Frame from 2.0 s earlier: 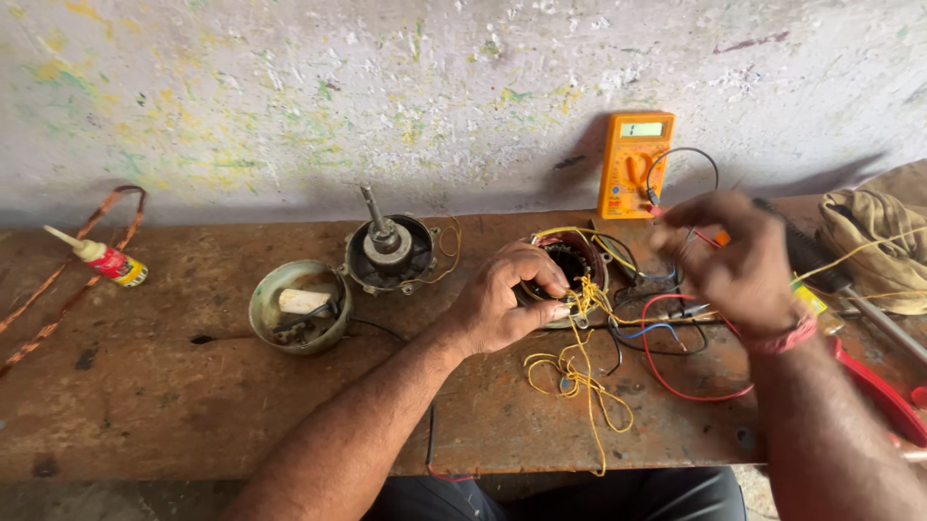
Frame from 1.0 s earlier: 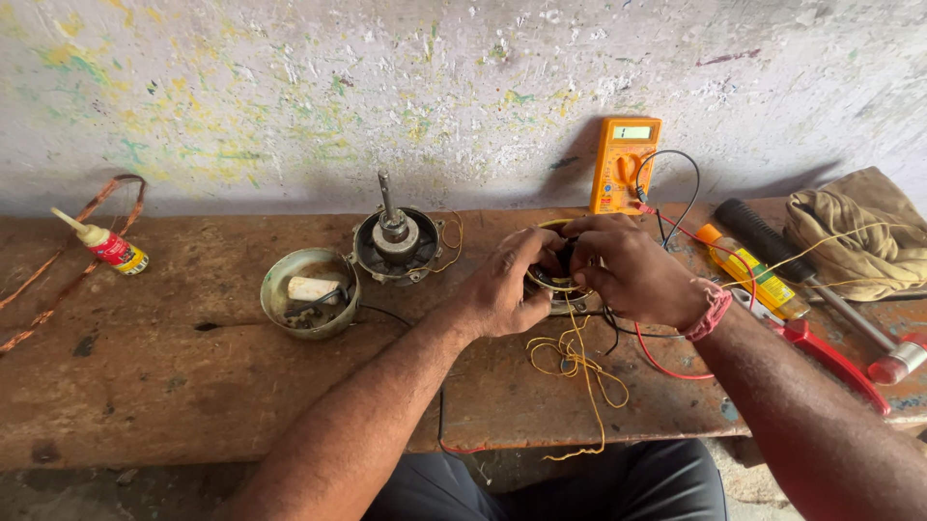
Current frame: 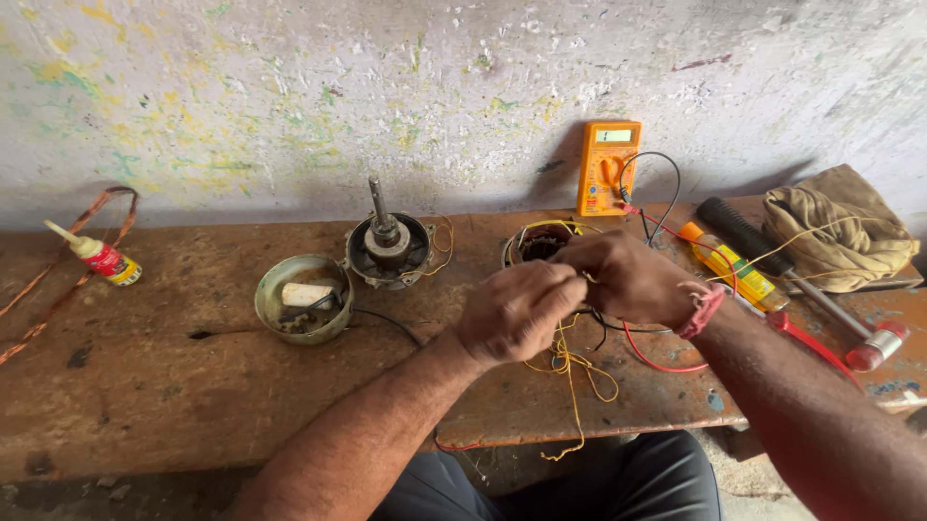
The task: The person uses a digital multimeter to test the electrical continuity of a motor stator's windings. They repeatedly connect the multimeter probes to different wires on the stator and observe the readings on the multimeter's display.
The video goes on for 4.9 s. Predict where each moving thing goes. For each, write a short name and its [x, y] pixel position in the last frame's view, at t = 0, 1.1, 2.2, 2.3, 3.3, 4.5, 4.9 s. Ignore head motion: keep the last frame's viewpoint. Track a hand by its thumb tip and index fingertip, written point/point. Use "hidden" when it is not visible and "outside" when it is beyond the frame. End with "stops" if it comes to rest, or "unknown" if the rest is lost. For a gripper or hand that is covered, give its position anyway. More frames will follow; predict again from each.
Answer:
motor stator with copper windings: [545, 258] [615, 212] [715, 142] [715, 142] [743, 59] [727, 92] [742, 81]
short doubled yellow string: [571, 384] [484, 224] [547, 283] [574, 302] stops
left hand: [573, 295]/[586, 276] [532, 130]/[539, 117] [632, 149]/[641, 146] [649, 134]/[659, 124] [727, 70]/[728, 64] [747, 126]/[741, 126] [748, 99]/[747, 84]
right hand: [569, 289]/[558, 275] [619, 216]/[626, 209] [694, 272]/[692, 264] [735, 259]/[720, 247] [777, 50]/[774, 43] [768, 95]/[767, 85] [785, 91]/[788, 77]

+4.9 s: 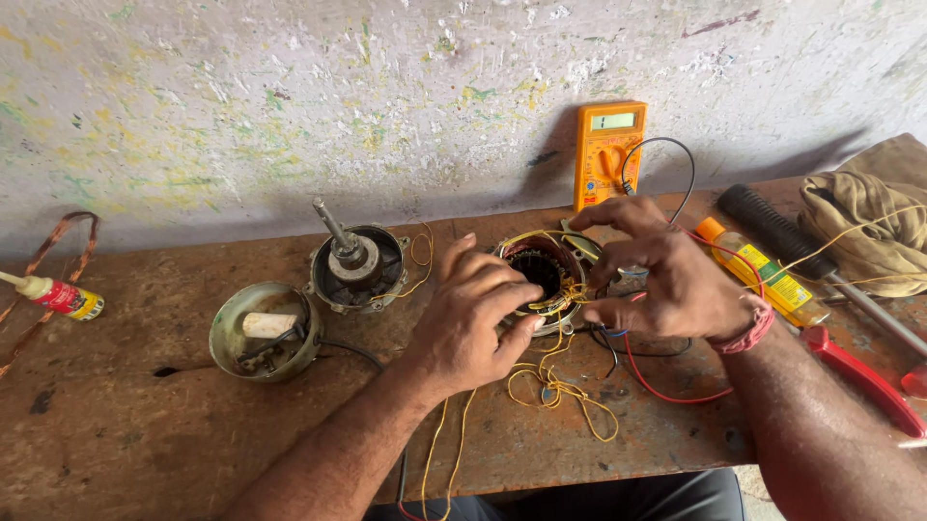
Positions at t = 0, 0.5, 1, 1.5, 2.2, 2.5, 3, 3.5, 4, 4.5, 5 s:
motor stator with copper windings: [539, 279] [533, 279] [520, 287] [500, 321] [491, 373] [492, 365] [494, 341] [505, 342] [503, 350] [490, 350] [486, 345]
left hand: [536, 325]/[536, 296] [530, 304]/[531, 300] [506, 314]/[514, 307] [486, 347]/[501, 341] [496, 393]/[488, 398] [504, 382]/[493, 384] [488, 379]/[495, 361] [517, 353]/[511, 350] [522, 368]/[514, 353] [511, 376]/[493, 367] [506, 375]/[495, 361]
right hand: [595, 318]/[601, 291] [584, 317]/[598, 300] [549, 321]/[528, 304] [531, 354]/[516, 339] [528, 405]/[519, 392] [532, 403]/[525, 388] [532, 377]/[530, 364] [552, 375]/[547, 354] [548, 376]/[549, 366] [540, 381]/[526, 363] [533, 376]/[522, 363]

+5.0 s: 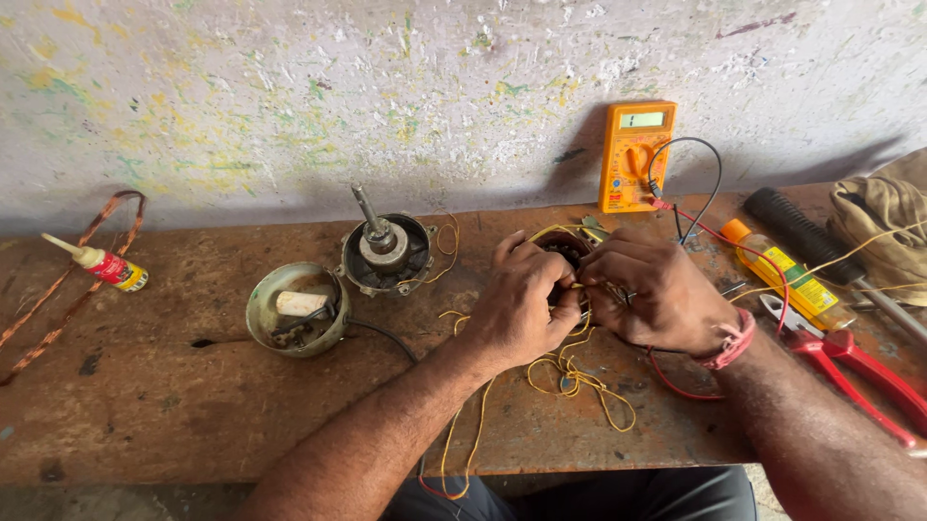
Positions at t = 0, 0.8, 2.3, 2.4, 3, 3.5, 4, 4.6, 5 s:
motor stator with copper windings: [561, 271] [559, 271] [539, 257] [525, 245] [518, 266] [524, 274] [518, 265] [528, 272] [537, 282]
left hand: [572, 298]/[565, 285] [512, 216]/[500, 202] [513, 206]/[515, 205] [508, 207]/[494, 193] [492, 256]/[476, 232] [469, 242]/[480, 242] [451, 226]/[474, 242] [473, 239]/[482, 257] [508, 356]/[514, 324]
right hand: [598, 294]/[592, 281] [643, 226]/[640, 219] [623, 203]/[613, 191] [620, 225]/[617, 220] [502, 349]/[501, 309] [511, 356]/[508, 330] [523, 330]/[534, 302] [544, 329]/[551, 319] [584, 348]/[594, 344]

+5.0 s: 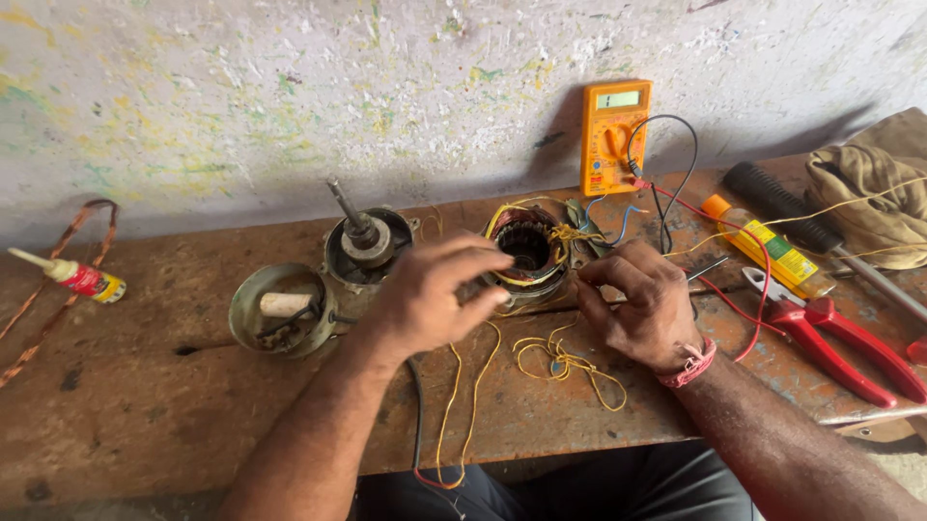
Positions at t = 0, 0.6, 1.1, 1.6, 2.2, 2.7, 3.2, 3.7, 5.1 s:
motor stator with copper windings: [524, 253] [524, 253] [524, 253] [524, 253] [524, 253] [524, 253] [524, 253] [476, 169] [426, 178]
left hand: [505, 295]/[509, 263] [558, 312]/[561, 289] [583, 323]/[592, 298] [618, 363]/[608, 344] [627, 368]/[628, 341] [574, 344]/[597, 323] [545, 286]/[538, 250] [463, 219]/[462, 177] [431, 228]/[420, 185]
right hand: [579, 284]/[588, 277] [628, 312]/[639, 305] [646, 344]/[650, 331] [666, 383]/[681, 372] [690, 400]/[704, 387] [658, 389]/[646, 359] [614, 297]/[620, 272] [496, 214]/[476, 180] [451, 219]/[437, 188]

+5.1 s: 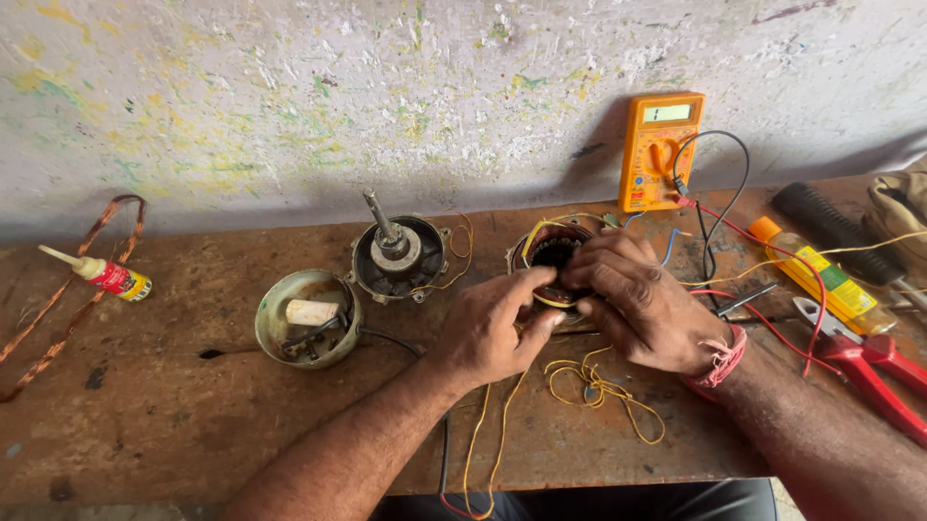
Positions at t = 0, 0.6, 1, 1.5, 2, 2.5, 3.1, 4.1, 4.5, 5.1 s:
motor stator with copper windings: [555, 266] [565, 270] [562, 270] [571, 290] [570, 268] [574, 269] [575, 270] [586, 274] [582, 277] [590, 275]
left hand: [556, 317]/[549, 273] [596, 348]/[584, 282] [580, 345]/[560, 273] [609, 439]/[598, 380] [587, 295]/[597, 276] [619, 295]/[624, 287] [670, 284]/[684, 249] [687, 261]/[681, 205] [675, 275]/[674, 222] [691, 308]/[713, 238]
right hand: [581, 312]/[570, 280] [608, 328]/[596, 308] [586, 317]/[580, 311] [627, 423]/[613, 384] [670, 247]/[671, 192] [680, 289]/[674, 253] [710, 290]/[710, 274] [727, 294]/[735, 276] [731, 302]/[735, 282] [763, 299]/[773, 269]

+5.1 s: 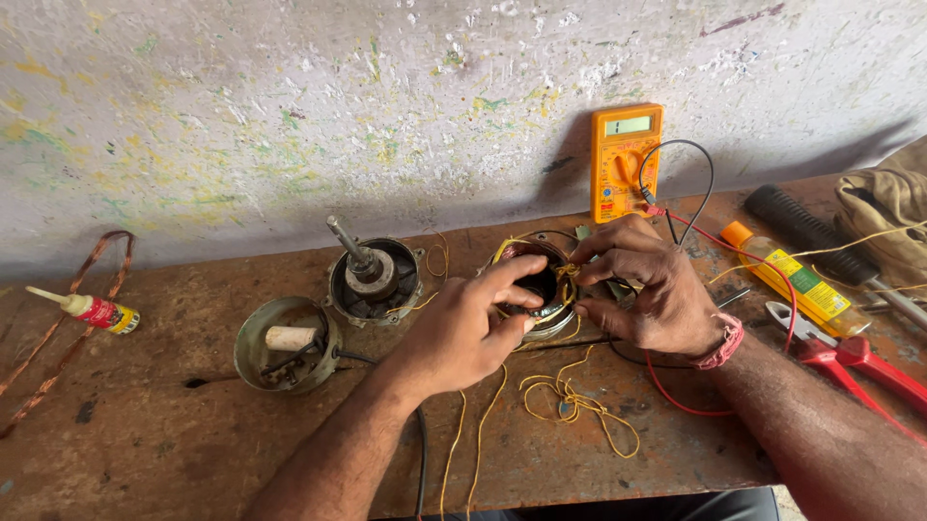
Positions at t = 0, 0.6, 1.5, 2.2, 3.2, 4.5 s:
motor stator with copper windings: [537, 285] [484, 257] [478, 297] [473, 300] [422, 380] [375, 444]
left hand: [517, 322]/[536, 262] [484, 313]/[504, 258] [455, 284]/[446, 255] [444, 284]/[440, 260] [389, 361]/[401, 326] [296, 404]/[380, 382]
right hand: [586, 311]/[587, 286] [555, 247]/[557, 222] [525, 294]/[514, 283] [518, 289]/[522, 286] [437, 438]/[431, 434] [412, 500]/[413, 500]

